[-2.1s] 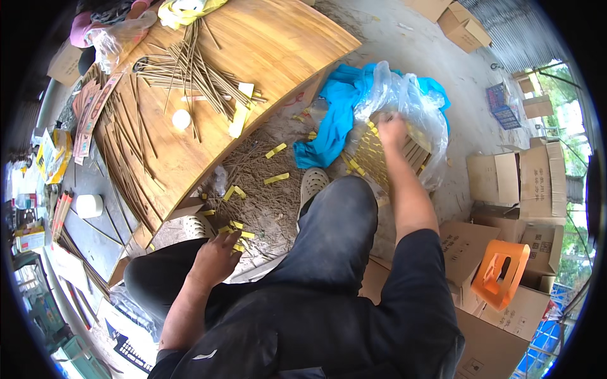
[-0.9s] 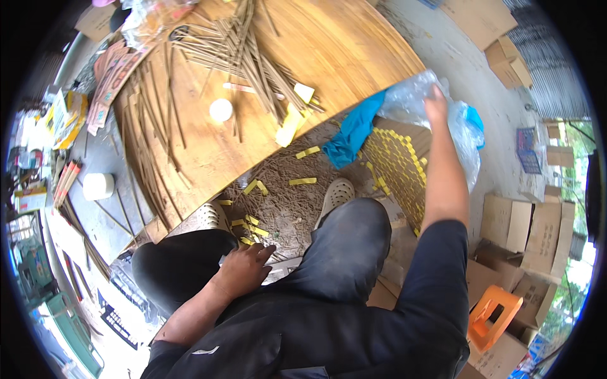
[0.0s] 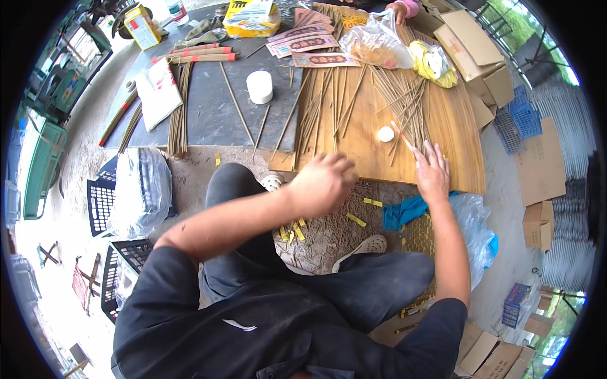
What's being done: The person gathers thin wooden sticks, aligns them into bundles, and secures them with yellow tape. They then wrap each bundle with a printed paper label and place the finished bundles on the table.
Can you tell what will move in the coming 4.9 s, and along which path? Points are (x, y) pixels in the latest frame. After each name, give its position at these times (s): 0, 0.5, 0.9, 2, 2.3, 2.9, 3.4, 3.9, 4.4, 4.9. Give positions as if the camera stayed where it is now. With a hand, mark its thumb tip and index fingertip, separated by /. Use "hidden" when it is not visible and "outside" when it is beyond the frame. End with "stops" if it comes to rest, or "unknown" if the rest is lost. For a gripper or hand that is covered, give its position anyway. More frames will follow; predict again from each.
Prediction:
bunch of yellow-taped stick bundles: hidden hidden hidden hidden hidden (448, 283) (448, 278) (449, 278) (427, 318) (386, 145)
left hand: (343, 189)/(352, 174) (348, 143)/(348, 125) (333, 128)/(328, 114) (354, 179)/(370, 173) (369, 192)/(387, 189) (370, 189)/(383, 186) (369, 187)/(382, 185) (363, 184)/(377, 181) (361, 196)/(379, 193) (350, 168)/(357, 153)
right hand: (420, 164)/(417, 149) (424, 154)/(425, 133) (392, 138)/(391, 129) (436, 253)/(437, 250) (443, 291)/(443, 292) (444, 272)/(443, 285) (441, 270)/(439, 277) (447, 269)/(446, 271) (434, 307)/(431, 308) (373, 193)/(380, 182)

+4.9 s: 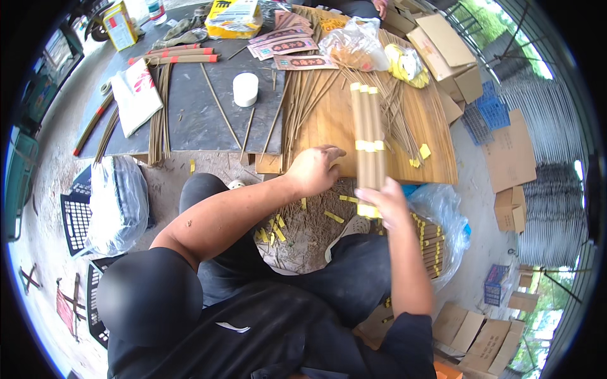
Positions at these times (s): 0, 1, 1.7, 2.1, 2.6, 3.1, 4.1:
bunch of yellow-taped stick bundles: (369, 146) (338, 137) (336, 136) (338, 137) (347, 138) (332, 134) (325, 133)
left hand: (336, 168)/(341, 154) (340, 145)/(330, 126) (340, 143)/(333, 118) (343, 144)/(335, 118) (347, 140)/(337, 124) (318, 135)/(322, 119) (312, 128)/(315, 115)
right hand: (359, 191)/(363, 180) (349, 158)/(355, 157) (349, 158)/(359, 146) (346, 162)/(351, 149) (358, 157)/(365, 147) (423, 258)/(422, 264) (420, 249)/(419, 254)

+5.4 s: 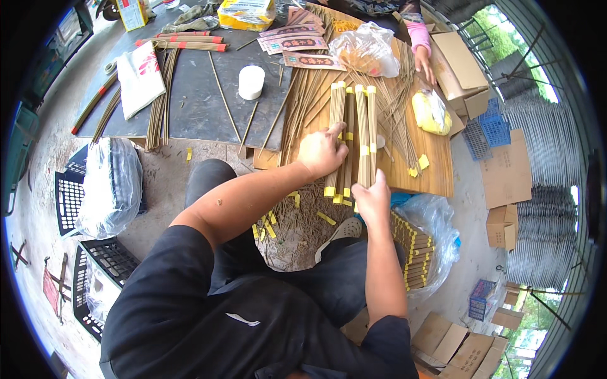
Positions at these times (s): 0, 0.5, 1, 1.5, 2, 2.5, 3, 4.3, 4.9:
bunch of yellow-taped stick bundles: (340, 137) (336, 138) (336, 139) (338, 139) (328, 133) (327, 136) (334, 140) stops
handful of yellow-taped stick bundles: (367, 144) (351, 138) (351, 141) (354, 143) (349, 140) (349, 140) (349, 140) hidden hidden
handful of yellow-taped stick bundles: hidden hidden hidden hidden hidden (418, 253) (419, 260) (350, 140) (347, 139)
left hand: (343, 146)/(340, 127) (337, 142)/(329, 123) (334, 145)/(323, 122) (325, 139)/(316, 123) (312, 132)/(310, 113) (312, 131)/(311, 114) (320, 137)/(315, 116) (336, 141)/(322, 120) (331, 148)/(321, 131)
right hand: (358, 184)/(372, 172) (348, 165)/(361, 157) (353, 163)/(359, 153) (357, 161)/(361, 160) (421, 228)/(421, 231) (413, 248)/(409, 258) (423, 255)/(420, 256) (347, 162)/(359, 172) (354, 148)/(361, 142)

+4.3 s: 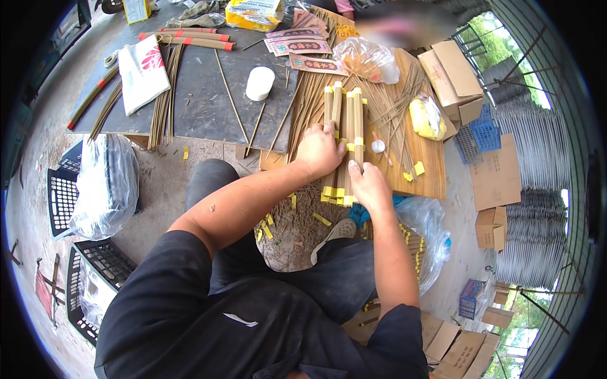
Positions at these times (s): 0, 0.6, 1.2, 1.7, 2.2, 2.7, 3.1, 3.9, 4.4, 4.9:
bunch of yellow-taped stick bundles: (341, 143) (343, 144) (343, 143) (342, 143) (343, 143) (344, 142) (343, 141) (343, 140) (348, 140) (363, 133)
left hand: (342, 144)/(328, 123) (337, 151)/(327, 134) (340, 144)/(323, 144) (339, 145)/(323, 138) (340, 145)/(329, 132) (341, 146)/(326, 122) (337, 141)/(331, 125) (341, 136)/(319, 119) (351, 136)/(330, 127) (361, 128)/(344, 106)
right hand: (352, 165)/(362, 175) (359, 152)/(364, 146) (360, 145)/(367, 146) (353, 149)/(363, 149) (352, 151)/(359, 149) (349, 150)/(357, 154) (354, 147)/(355, 154) (359, 143)/(369, 148) (359, 133)/(362, 149) (372, 129)/(377, 125)

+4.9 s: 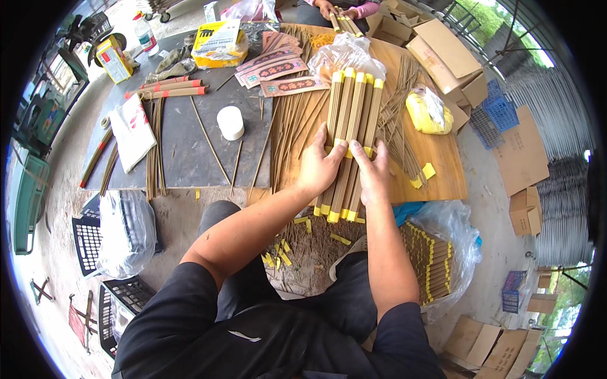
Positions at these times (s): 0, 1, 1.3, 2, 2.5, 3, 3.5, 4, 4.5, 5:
bunch of yellow-taped stick bundles: (349, 148) (378, 122) (383, 124) (389, 125) (385, 117) (383, 119) (383, 119) (376, 118) stops
left hand: (344, 143)/(325, 123) (365, 123)/(353, 88) (371, 125)/(358, 87) (376, 130)/(373, 106) (372, 120)/(368, 99) (371, 115)/(367, 95) (376, 122)/(365, 85) (381, 143)/(366, 85) (379, 142)/(365, 89) (375, 150)/(370, 100)
right hand: (355, 141)/(364, 135) (386, 125)/(411, 101) (385, 127)/(421, 101) (393, 123)/(406, 108) (396, 117)/(411, 102) (392, 120)/(405, 98) (399, 119)/(415, 98) (407, 134)/(419, 105) (392, 121)/(396, 107) (397, 117)/(405, 103)

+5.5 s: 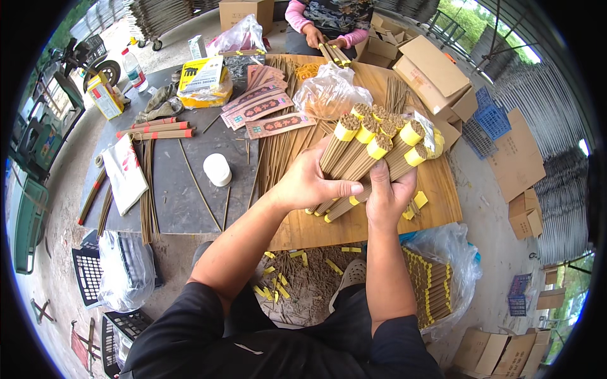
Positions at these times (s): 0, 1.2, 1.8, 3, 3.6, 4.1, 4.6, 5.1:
bunch of yellow-taped stick bundles: (362, 164) (362, 158) (365, 163) (366, 173) (364, 175) (362, 177) (363, 176) (367, 179)
left hand: (360, 195)/(353, 141) (359, 165)/(347, 124) (363, 210)/(342, 123) (366, 219)/(355, 142) (366, 218)/(359, 147) (363, 221)/(358, 148) (367, 221)/(360, 149) (365, 218)/(364, 155)
right hand: (379, 162)/(392, 139) (367, 164)/(397, 140) (378, 162)/(413, 131) (371, 186)/(375, 139) (364, 181)/(393, 127) (358, 187)/(383, 141) (371, 194)/(397, 119) (363, 193)/(389, 128)

